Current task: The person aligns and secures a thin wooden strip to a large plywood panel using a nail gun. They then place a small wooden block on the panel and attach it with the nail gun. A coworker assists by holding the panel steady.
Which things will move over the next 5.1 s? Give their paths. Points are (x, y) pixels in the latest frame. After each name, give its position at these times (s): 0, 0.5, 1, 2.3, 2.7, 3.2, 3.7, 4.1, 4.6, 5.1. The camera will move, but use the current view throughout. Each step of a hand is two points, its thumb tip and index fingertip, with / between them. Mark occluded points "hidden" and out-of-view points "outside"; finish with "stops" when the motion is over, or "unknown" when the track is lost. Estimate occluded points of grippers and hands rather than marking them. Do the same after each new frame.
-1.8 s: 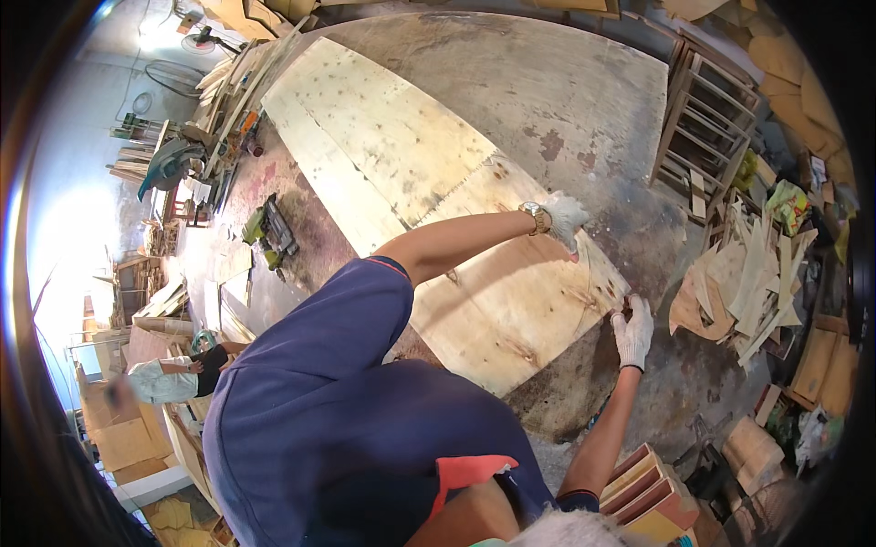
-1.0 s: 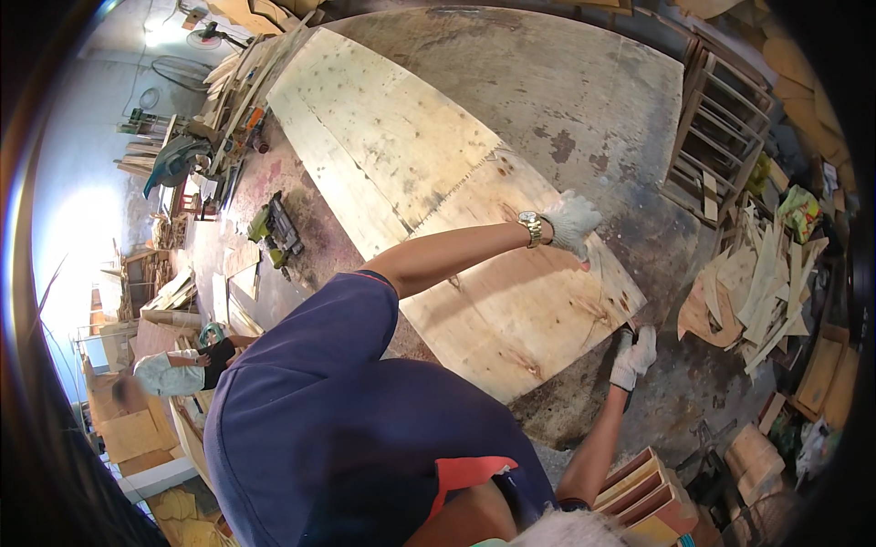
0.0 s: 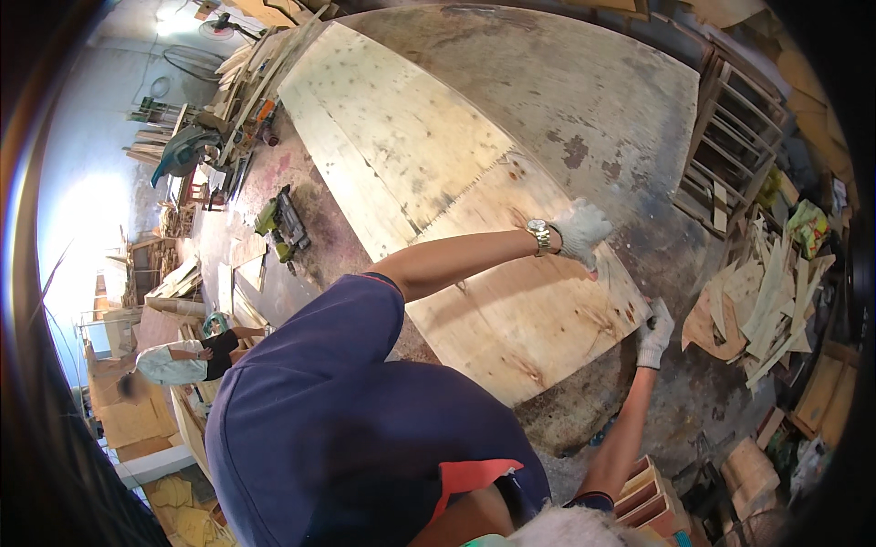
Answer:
large plywood panel: (441, 190) (443, 193) (453, 218) (448, 223) (448, 223) (443, 223) (459, 229) (429, 227) (426, 235) (416, 231)
left hand: (590, 278)/(594, 237) (590, 277)/(594, 236) (588, 275)/(589, 233) (528, 368)/(562, 345) (476, 392)/(509, 404) (489, 389)/(515, 391) (490, 383)/(512, 397) (492, 396)/(515, 400) (486, 405)/(506, 412) (500, 411)/(507, 413)
right hand: (650, 305)/(656, 295) (645, 317)/(648, 306) (628, 321)/(637, 309) (600, 374)/(613, 364) (518, 417)/(529, 411) (485, 386)/(500, 377) (484, 374)/(490, 365) (479, 373)/(504, 379) (501, 373)/(524, 356) (509, 376)/(526, 356)

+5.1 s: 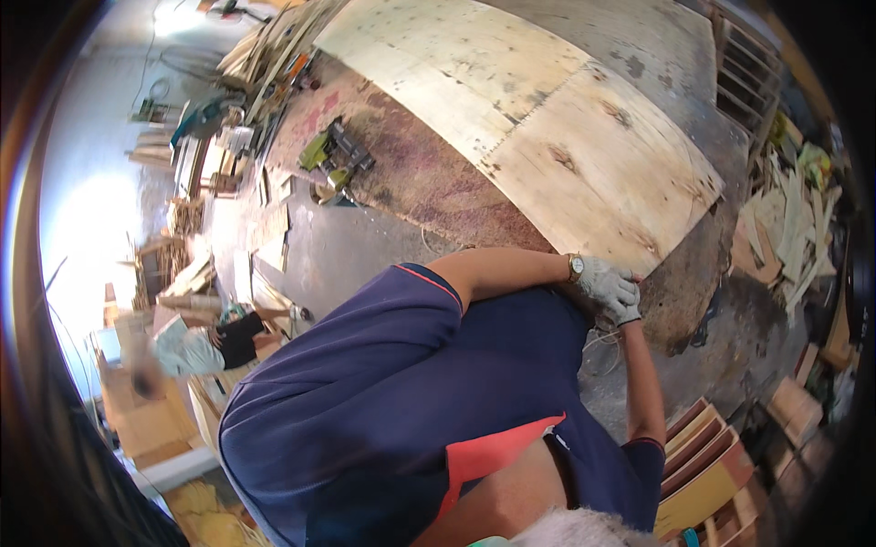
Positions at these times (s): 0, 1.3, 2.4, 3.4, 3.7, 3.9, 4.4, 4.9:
large plywood panel: (527, 109) (521, 113) (533, 95) (543, 84) (540, 78) stops
left hand: (607, 313)/(617, 312) (596, 309)/(615, 311) (593, 292)/(609, 299) (596, 290)/(606, 291) stops
right hand: (599, 288)/(610, 267) (597, 309)/(604, 286) (592, 292)/(607, 285) (596, 285)/(606, 287) (598, 283)/(610, 288) (597, 287)/(608, 292) stops

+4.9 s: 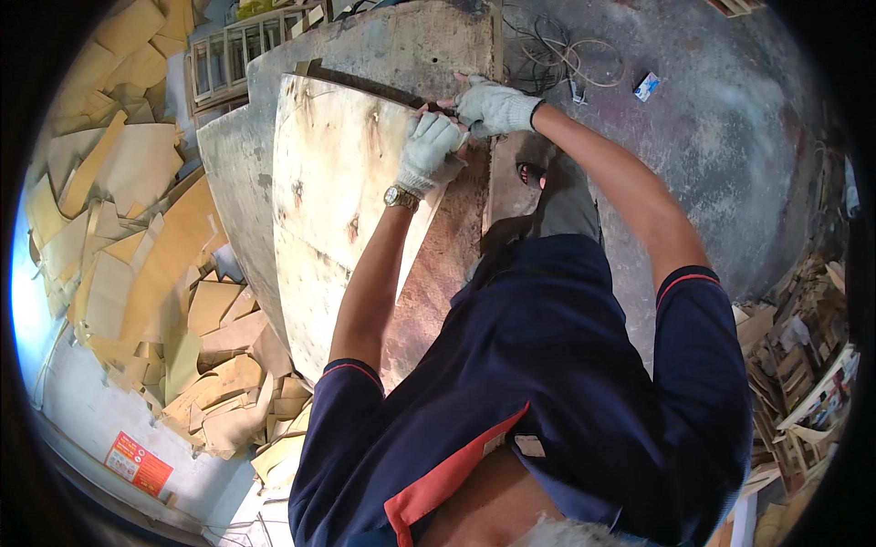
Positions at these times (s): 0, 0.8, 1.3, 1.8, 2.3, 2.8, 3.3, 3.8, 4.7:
large plywood panel: (316, 243) (322, 241) (327, 259) (326, 259) (352, 247) stops
thin wooden strip: hidden hidden hidden hidden hidden (418, 250) (406, 250) (403, 245) (393, 309)
left hand: (462, 147)/(460, 134) (463, 152)/(464, 130) (466, 151)/(468, 133) (465, 151)/(464, 128) (469, 133)/(446, 109) (449, 228)/(423, 223) (452, 370)/(447, 375) (371, 377)/(379, 372) (365, 370)/(370, 364)
right hand: (475, 137)/(471, 127) (479, 138)/(469, 123) (471, 149)/(446, 129) (474, 138)/(459, 127) (474, 121)/(481, 110) (474, 98)/(485, 100) (474, 70)/(488, 69) (477, 45)/(490, 45) (491, 46)/(500, 53)

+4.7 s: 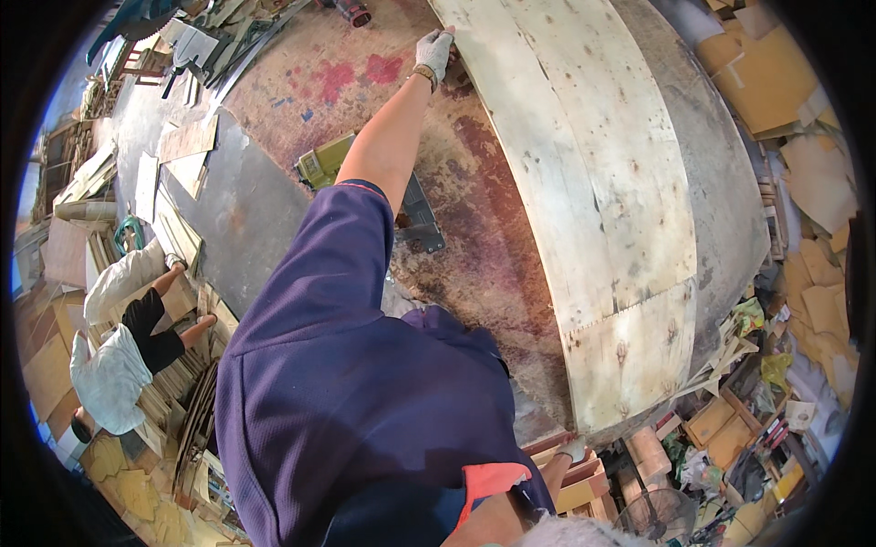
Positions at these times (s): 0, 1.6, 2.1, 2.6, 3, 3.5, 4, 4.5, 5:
green and black nail gun: (390, 205) (390, 205) (390, 205) (390, 205) (390, 205) (516, 411) (455, 509) (454, 544) (518, 512)
thin wooden strip: (520, 198) (521, 240) (529, 225) hidden hidden hidden hidden hidden hidden
left hand: (453, 27)/(453, 39) (437, 22)/(441, 26) (447, 19)/(444, 18) (355, 199)/(339, 199) (358, 166)/(372, 169) (468, 419)/(479, 403) (495, 469)/(514, 464) (572, 414)/(578, 419) (568, 412)/(586, 424)
right hand: (584, 435)/(579, 433) (584, 431)/(574, 433) (588, 432)/(581, 431) (537, 405)/(540, 399) (458, 355)/(474, 339) (454, 454)/(511, 465) (463, 504)/(464, 503) (452, 534)/(444, 526) (505, 497)/(508, 499)

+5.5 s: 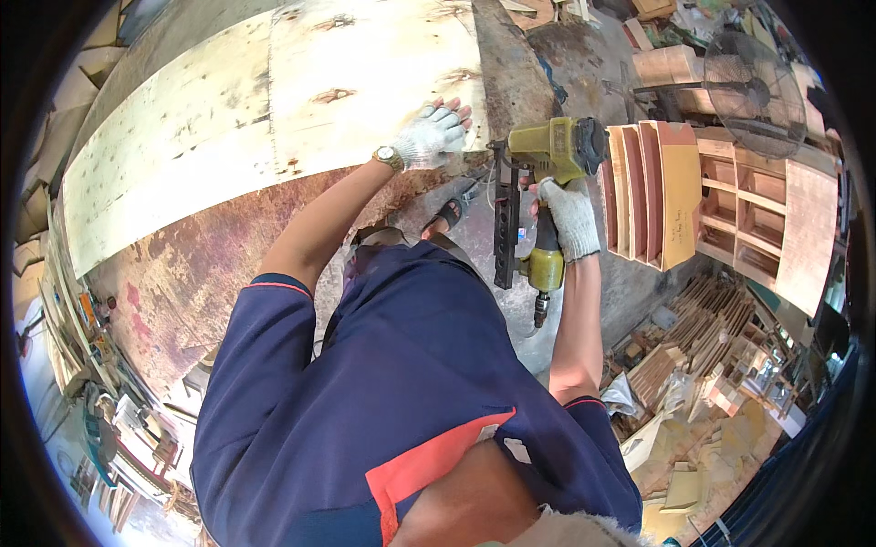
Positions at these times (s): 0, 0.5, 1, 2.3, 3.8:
green and black nail gun: (541, 191) (531, 182) (527, 186) (421, 363) (399, 368)
left hand: (444, 157)/(468, 122) (445, 158)/(471, 122) (451, 151)/(470, 115) (109, 239)/(116, 228) (116, 234)/(110, 236)
right hand: (539, 184)/(535, 177) (525, 172)/(522, 167) (524, 168)/(517, 176) (426, 351)/(426, 351) (400, 358)/(397, 359)

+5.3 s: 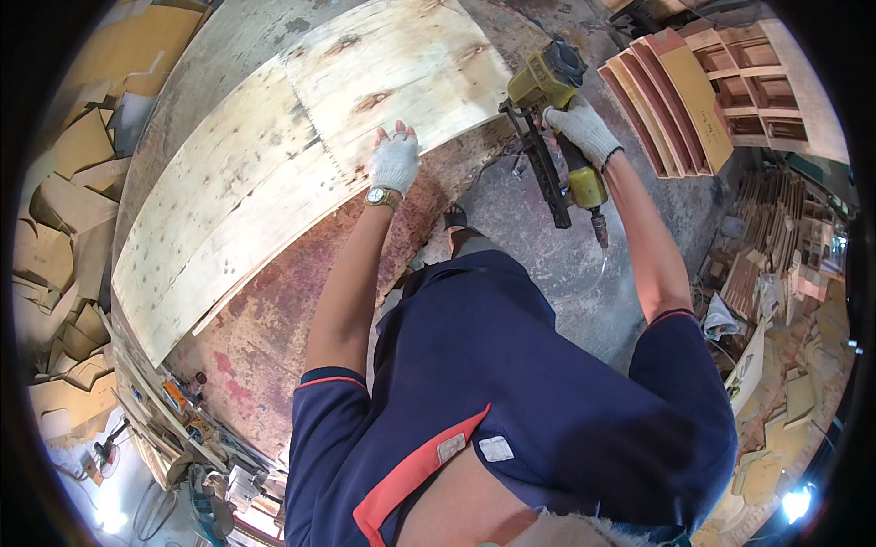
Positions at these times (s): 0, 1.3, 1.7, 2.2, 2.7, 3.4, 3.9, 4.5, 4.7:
green and black nail gun: (552, 126) (515, 134) (513, 136) (496, 150) (481, 188) (475, 158) (453, 161) stops
left hand: (413, 153)/(408, 129) (417, 156)/(413, 128) (422, 154)/(413, 127) (377, 170)/(372, 138) (380, 179)/(376, 139) (387, 180)/(378, 139) stops
right hand: (545, 113)/(544, 116) (503, 123)/(503, 125) (494, 122)/(500, 128) (485, 136)/(485, 134) (474, 184)/(467, 176) (462, 148)/(460, 146) (442, 155)/(441, 162) (434, 161)/(436, 164) (431, 157)/(433, 159)

